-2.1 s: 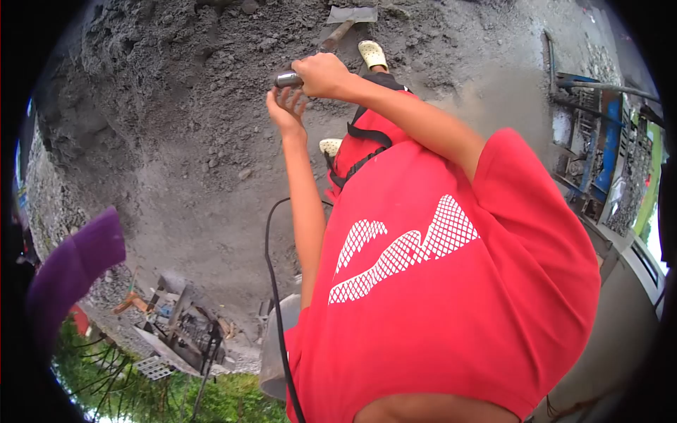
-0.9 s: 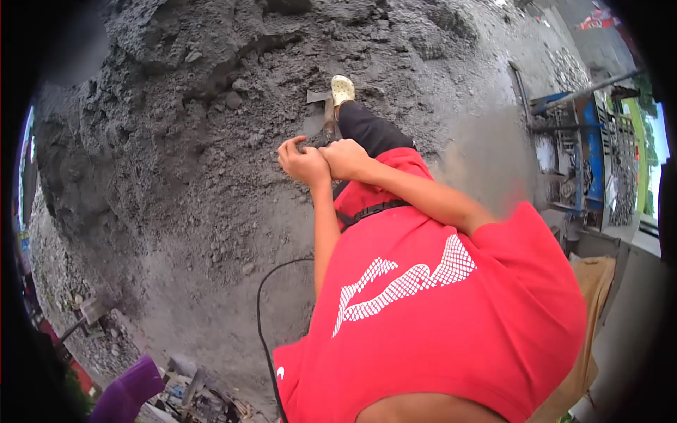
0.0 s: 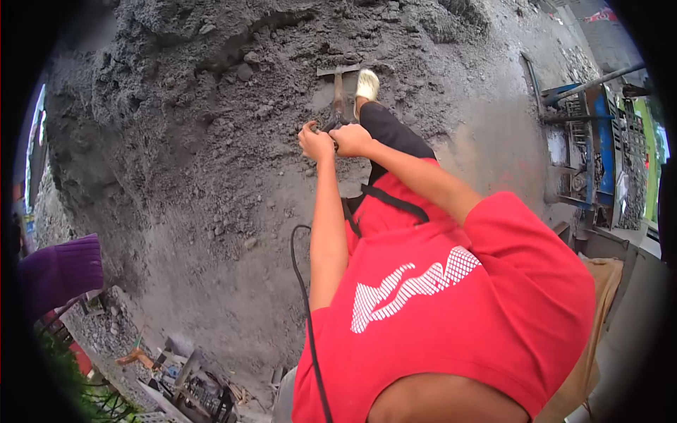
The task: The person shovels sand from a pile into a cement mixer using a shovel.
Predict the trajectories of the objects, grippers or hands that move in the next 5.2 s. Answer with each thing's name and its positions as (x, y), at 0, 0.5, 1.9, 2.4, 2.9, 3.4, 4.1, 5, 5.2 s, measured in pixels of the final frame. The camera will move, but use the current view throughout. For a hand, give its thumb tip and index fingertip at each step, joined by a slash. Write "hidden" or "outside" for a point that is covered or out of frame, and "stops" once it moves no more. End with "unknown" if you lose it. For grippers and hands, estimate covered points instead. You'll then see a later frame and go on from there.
metal shovel with D-handle: (337, 99) (338, 125) (435, 140) (390, 159) (265, 329) (335, 411) outside (453, 158) (491, 118)
left hand: (316, 131)/(312, 126) (323, 179)/(323, 178) (429, 130)/(429, 133) (392, 152)/(394, 155) (251, 334)/(257, 336) outside/(321, 418) outside (386, 144)/(389, 150) (439, 98)/(439, 104)
right hand: (340, 150)/(338, 141) (343, 194)/(343, 188) (506, 181)/(509, 183) (487, 172)/(490, 171) (331, 210)/(327, 204) (345, 335)/(341, 336) (430, 410)/(424, 411) (567, 177)/(571, 164) (588, 176)/(592, 165)

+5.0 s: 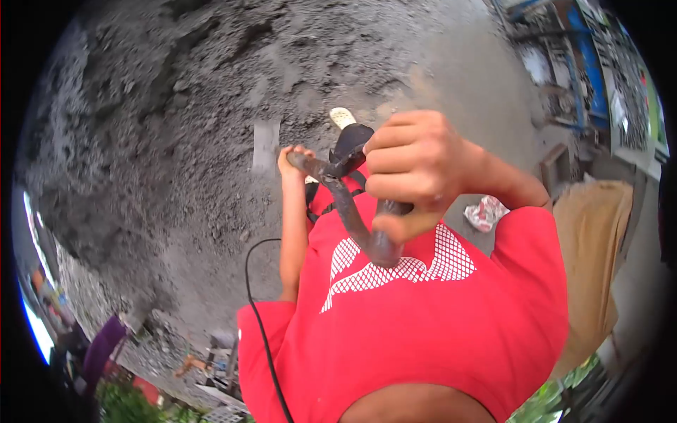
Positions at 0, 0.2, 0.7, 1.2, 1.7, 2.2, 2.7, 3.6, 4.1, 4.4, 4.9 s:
metal shovel with D-handle: (312, 167) (336, 111) (270, 74) (252, 148) (246, 175) (235, 155) (228, 142) (239, 120) (268, 120) (310, 100) (354, 104)
left hand: (287, 146)/(291, 150) (320, 81)/(321, 87) (249, 105)/(256, 96) (245, 155)/(262, 149) (254, 163)/(268, 166) (216, 181)/(226, 169) (224, 189)/(219, 185) (248, 150)/(242, 147) (268, 166)/(278, 160) (301, 108)/(310, 115) (354, 99)/(355, 103)
right hand: (385, 207)/(402, 181) (391, 223)/(427, 187) (281, 69)/(299, 65) (259, 205)/(241, 196) (258, 221)/(235, 211) (260, 197)/(243, 193) (252, 191)/(242, 183) (274, 160)/(272, 151) (291, 182)/(289, 174) (362, 149)/(360, 145) (423, 130)/(442, 128)

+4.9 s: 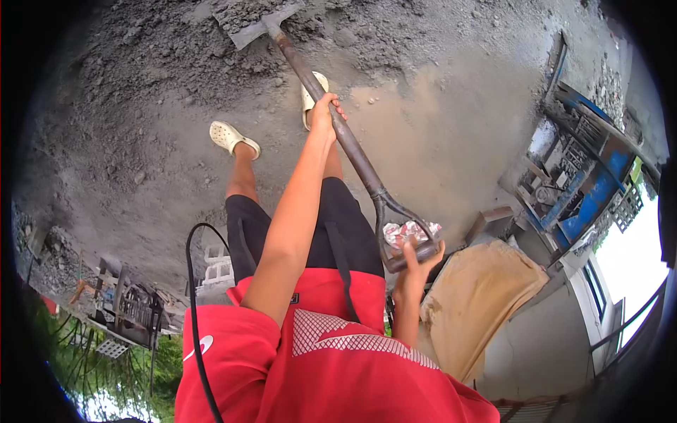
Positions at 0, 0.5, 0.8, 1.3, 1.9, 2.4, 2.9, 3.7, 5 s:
metal shovel with D-handle: (330, 114) (296, 114) (117, 187) outside (188, 403) (157, 305) (129, 314) hidden hidden
left hand: (334, 94)/(333, 101) (299, 98)/(299, 104) (114, 168)/(118, 173) outside (190, 398)/(186, 394) (153, 285)/(160, 285) (170, 151)/(177, 164) unknown
right hand: (410, 244)/(431, 239) (414, 194)/(415, 195) (280, 146)/(282, 145) outside (152, 390)/(148, 386) (117, 286)/(120, 283) unknown

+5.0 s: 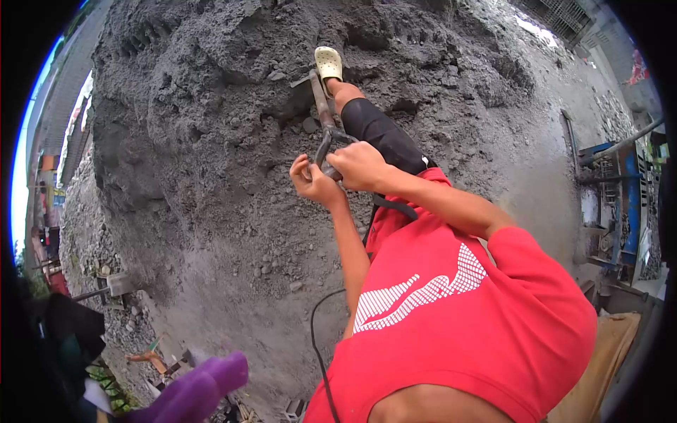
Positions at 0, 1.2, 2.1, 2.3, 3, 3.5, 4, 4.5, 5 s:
metal shovel with D-handle: (323, 110) (401, 159) (479, 229) (476, 238) (315, 303) outside outside (410, 288) (443, 223)
left hand: (313, 168)/(308, 164) (392, 192)/(401, 190) (480, 227)/(481, 230) (478, 233)/(480, 236) (314, 295)/(320, 296) outside outside (382, 278)/(385, 281) (410, 184)/(415, 189)
right hand: (344, 179)/(343, 169) (446, 234)/(445, 228) (544, 274)/(552, 274) (544, 274)/(546, 274) (424, 247)/(424, 241) outside (345, 365)/(343, 358) (459, 259)/(454, 250) (517, 302)/(522, 297)

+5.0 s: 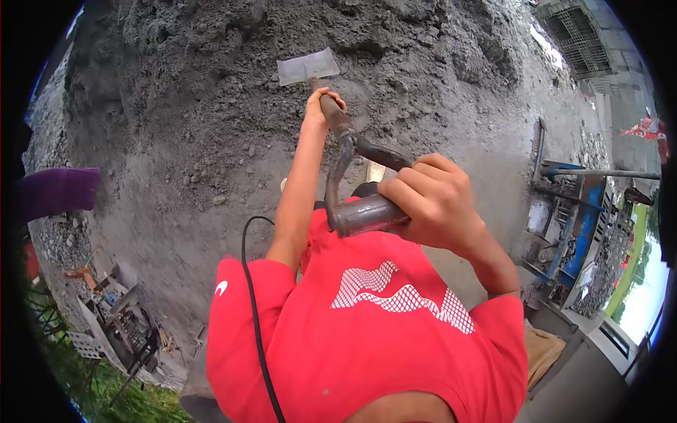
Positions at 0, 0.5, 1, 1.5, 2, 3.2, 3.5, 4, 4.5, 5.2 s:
metal shovel with D-handle: (333, 113) (244, 105) (230, 76) (241, 78) (234, 113) (250, 92) (268, 114) (312, 109) (372, 159) (373, 177)
left hand: (326, 89)/(330, 94) (216, 144)/(214, 138) (203, 109)/(202, 103) (241, 136)/(239, 134) (235, 135)/(236, 128) (235, 130)/(235, 128) (257, 171)/(261, 172) (297, 140)/(305, 145) (366, 153)/(365, 157) (371, 170)/(372, 171)
right hand: (390, 205)/(392, 193) (243, 154)/(238, 148) (225, 121)/(225, 114) (244, 155)/(248, 147) (241, 150)/(250, 139) (243, 151)/(251, 148) (264, 189)/(262, 180) (339, 173)/(337, 168) (422, 236)/(423, 225) (448, 223)/(462, 220)

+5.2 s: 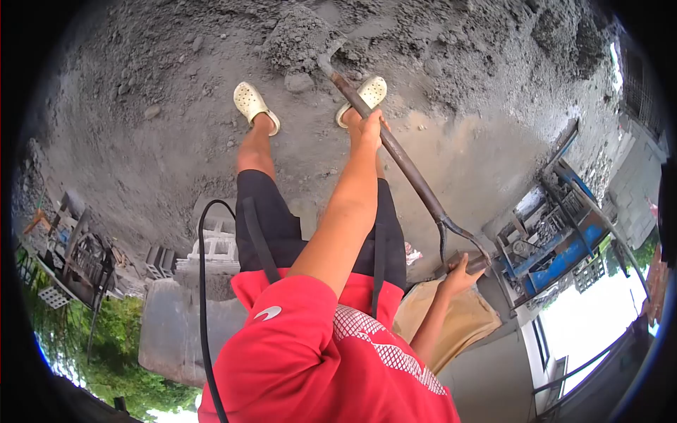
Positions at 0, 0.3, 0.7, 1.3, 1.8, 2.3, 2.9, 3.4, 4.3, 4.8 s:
metal shovel with D-handle: (381, 129) (291, 119) (111, 376) (155, 385) (137, 248) hidden hidden hidden hidden hidden
left hand: (379, 110)/(379, 113) (275, 94)/(280, 102) (96, 375)/(101, 375) (151, 377)/(155, 376) (135, 208)/(142, 213) (549, 25)/(531, 27) unknown
right hand: (468, 255)/(485, 258) (453, 200)/(465, 197) (147, 341)/(134, 327) (145, 370)/(139, 369) (216, 250)/(273, 107) unknown

